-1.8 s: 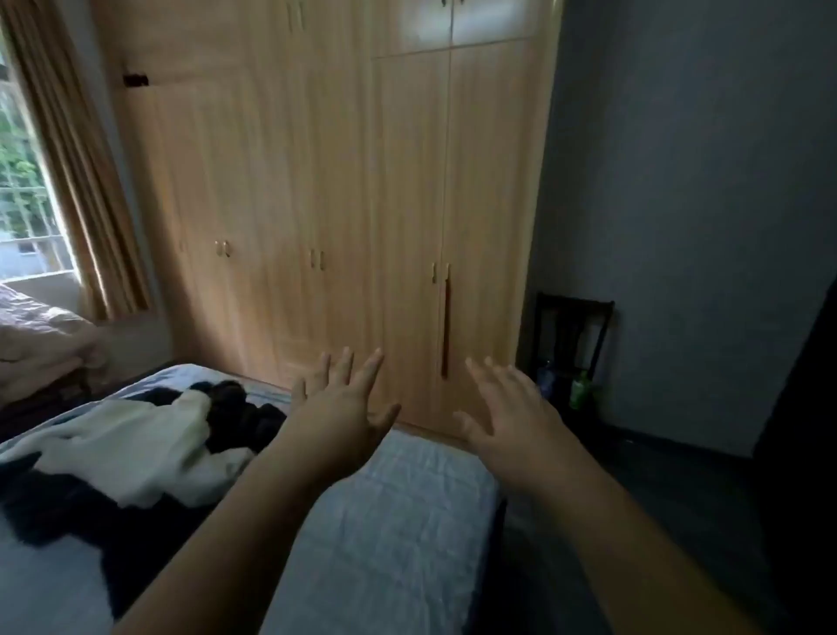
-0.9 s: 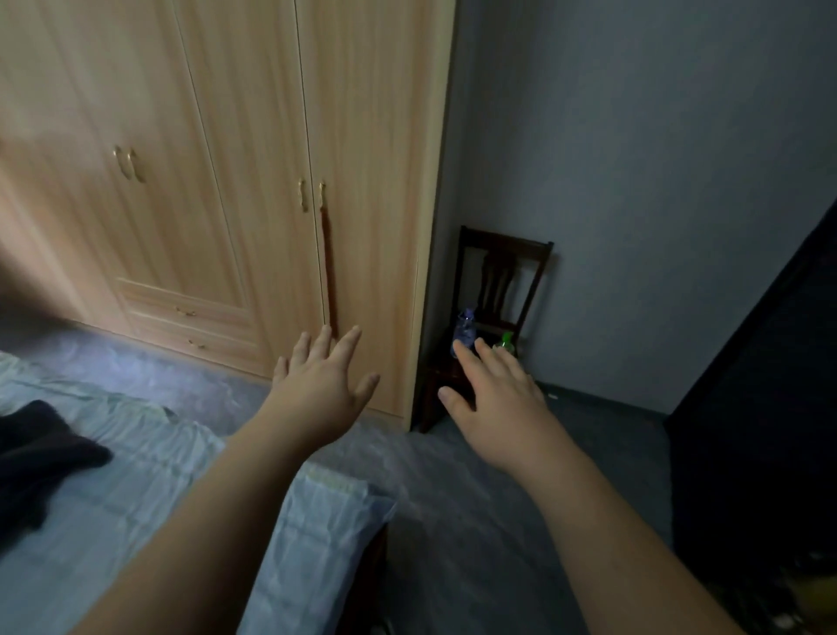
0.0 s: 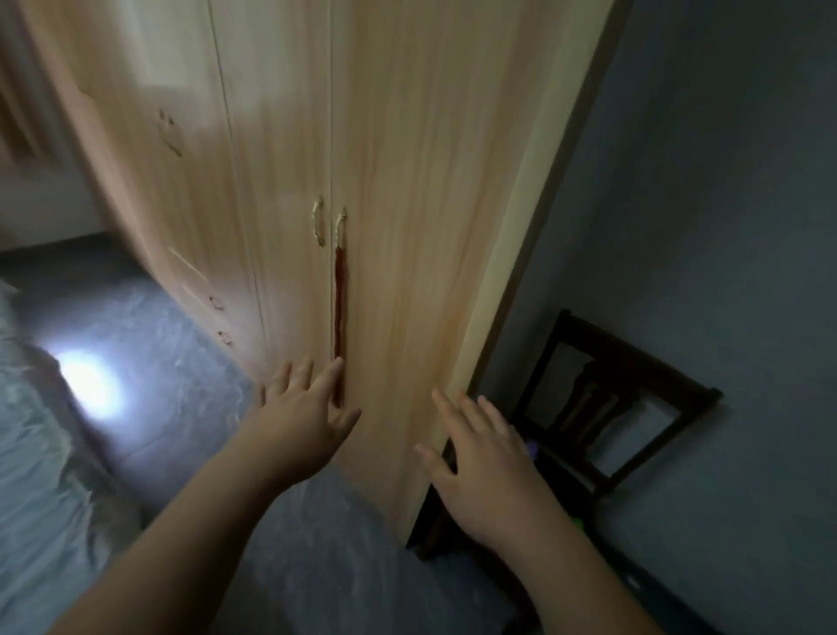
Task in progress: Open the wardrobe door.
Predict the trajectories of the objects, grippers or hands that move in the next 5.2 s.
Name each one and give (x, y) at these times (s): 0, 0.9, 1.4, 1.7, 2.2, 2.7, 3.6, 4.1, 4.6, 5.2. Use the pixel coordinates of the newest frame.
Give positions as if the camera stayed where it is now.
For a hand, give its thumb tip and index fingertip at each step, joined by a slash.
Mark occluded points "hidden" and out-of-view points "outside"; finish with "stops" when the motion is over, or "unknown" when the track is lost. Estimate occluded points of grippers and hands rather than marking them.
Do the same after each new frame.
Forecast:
wooden wardrobe door with brass handle: (111, 111) (111, 111) (111, 111) (111, 111) (111, 111) (111, 111) (111, 111) (111, 111) (103, 69) (7, 42)
left hand: (359, 399)/(337, 347) (68, 273)/(19, 247) (38, 194)/(3, 173) (4, 138)/outside outside outside (53, 79)/(66, 71) (54, 82)/(72, 75) (30, 77)/(49, 68) outside
right hand: (418, 434)/(440, 378) (118, 263)/(118, 232) (76, 187)/(79, 169) (50, 141)/(51, 127) outside (1, 87)/(8, 78) (43, 76)/(64, 73) (58, 75)/(75, 72) (49, 78)/(56, 66) outside

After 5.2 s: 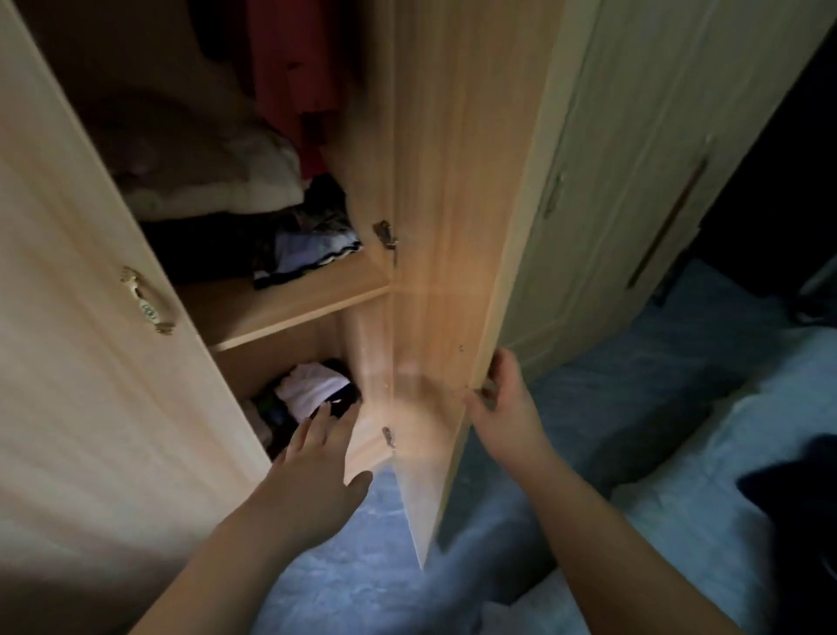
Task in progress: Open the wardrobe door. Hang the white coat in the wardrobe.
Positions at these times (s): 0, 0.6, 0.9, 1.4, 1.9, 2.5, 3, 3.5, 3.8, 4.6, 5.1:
wooden wardrobe door with brass handle: (464, 223) (503, 514) stops
wooden wardrobe door with brass handle: (85, 380) (85, 380) (85, 380) (85, 380) outside outside hidden hidden hidden hidden hidden
left hand: (372, 463)/(354, 398) (428, 452)/(408, 385) (316, 455)/(289, 392) (162, 357)/(132, 311) (162, 346)/(147, 306) outside outside outside outside outside outside
right hand: (463, 392)/(476, 349) (488, 464)/(480, 398) (359, 466)/(349, 404) (227, 396)/(217, 348) (257, 394)/(261, 343) (194, 599)/(180, 511) outside outside outside unknown

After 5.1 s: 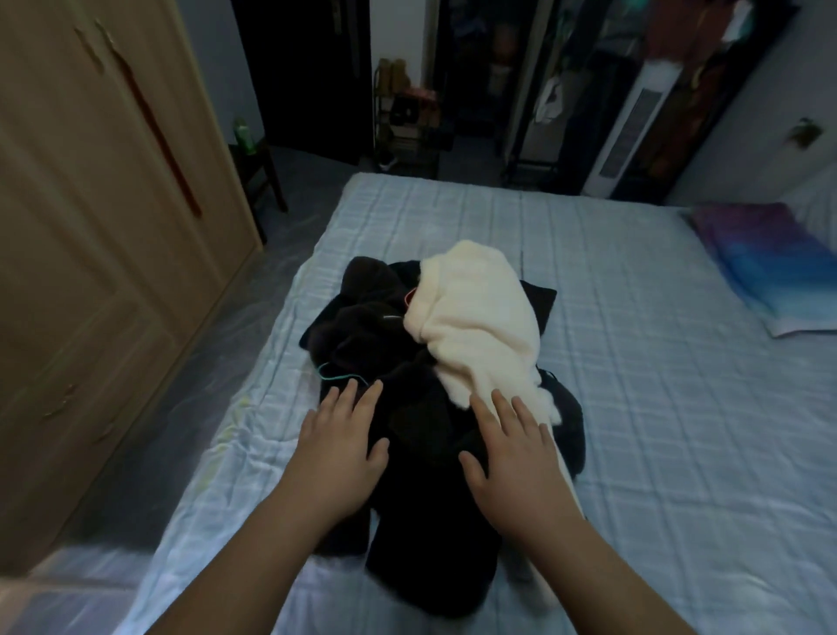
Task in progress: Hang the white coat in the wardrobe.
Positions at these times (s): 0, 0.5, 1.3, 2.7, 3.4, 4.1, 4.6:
white coat on red hanger: (481, 325) (481, 325) (491, 322) (492, 331) (626, 405) (800, 437) (739, 409)
left hand: (385, 432)/(373, 373) (381, 358)/(376, 321) (404, 340)/(402, 311) (417, 352)/(415, 313) (564, 341)/(568, 268) outside outside
right hand: (463, 447)/(477, 388) (433, 352)/(445, 316) (449, 348)/(458, 319) (478, 360)/(483, 339) (747, 373)/(742, 371) outside outside

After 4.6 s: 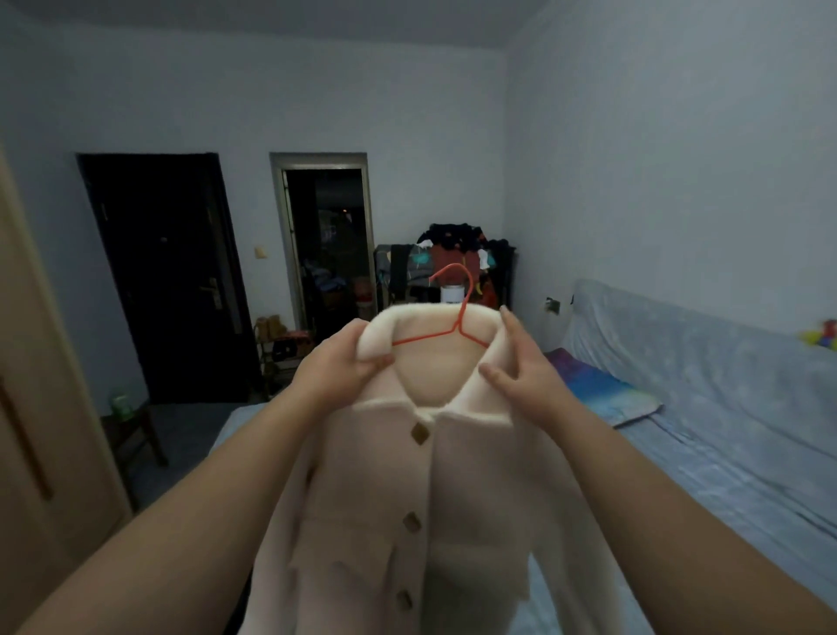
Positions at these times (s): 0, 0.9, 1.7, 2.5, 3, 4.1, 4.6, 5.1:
white coat on red hanger: (432, 484) (313, 492) (320, 455) (336, 478) (261, 535) hidden hidden hidden
left hand: (393, 353)/(383, 335) (311, 318)/(309, 283) (288, 297)/(286, 296) (281, 360)/(277, 319) (153, 416)/(160, 392) unknown
right hand: (481, 366)/(500, 308) (397, 319)/(391, 314) (431, 298)/(420, 287) (392, 360)/(390, 332) (294, 415)/(277, 394) unknown

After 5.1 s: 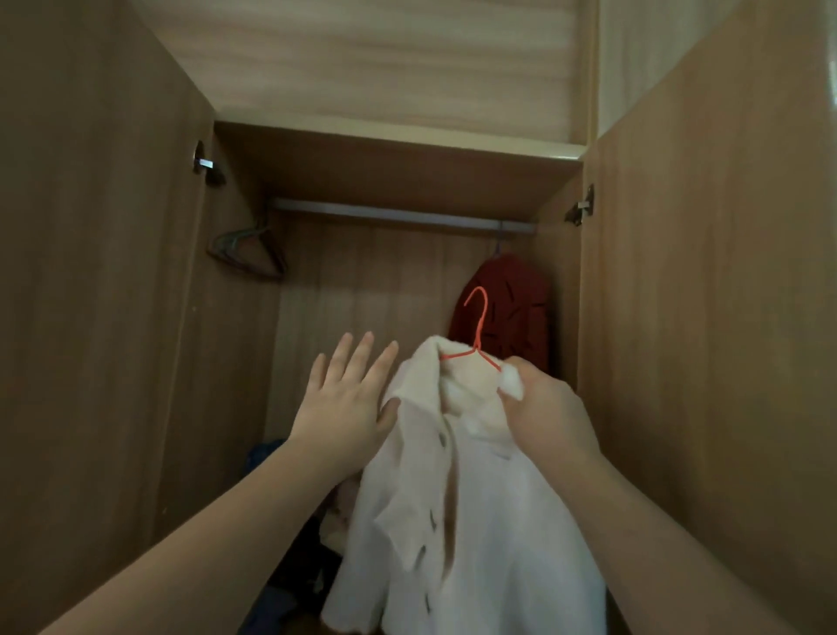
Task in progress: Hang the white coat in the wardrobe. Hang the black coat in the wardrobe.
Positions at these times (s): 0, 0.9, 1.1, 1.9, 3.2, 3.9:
white coat on red hanger: (471, 511) (442, 337) (451, 319) (459, 330) (472, 476) hidden
left hand: (401, 389)/(393, 334) (411, 279)/(408, 248) (419, 259)/(417, 230) (424, 274)/(423, 246) outside/(633, 629) unknown
right hand: (506, 386)/(501, 370) (475, 270)/(473, 265) (480, 258)/(478, 251) (464, 266)/(482, 249) outside unknown

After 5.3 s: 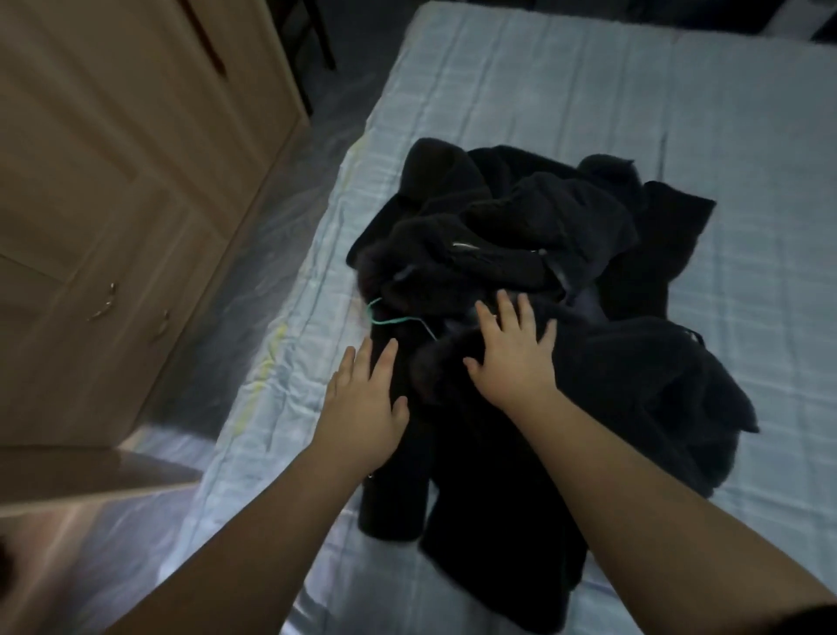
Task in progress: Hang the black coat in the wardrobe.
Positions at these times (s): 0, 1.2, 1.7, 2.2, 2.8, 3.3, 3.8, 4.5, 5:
black coat with fur collar: (549, 419) (495, 399) (655, 621) (589, 510) (589, 510) (589, 510) (589, 510) (556, 531) (663, 568)
green wire hanger: (405, 321) (524, 310) hidden outside (487, 537) (382, 533) (370, 607) (326, 631) outside
left hand: (403, 393)/(387, 334) (393, 366)/(394, 275) (788, 466)/outside (508, 626)/(509, 527) (455, 621)/(463, 549) (349, 530)/(357, 527) (323, 602)/(339, 603) outside outside
right hand: (467, 356)/(482, 301) (558, 319)/(548, 352) unknown

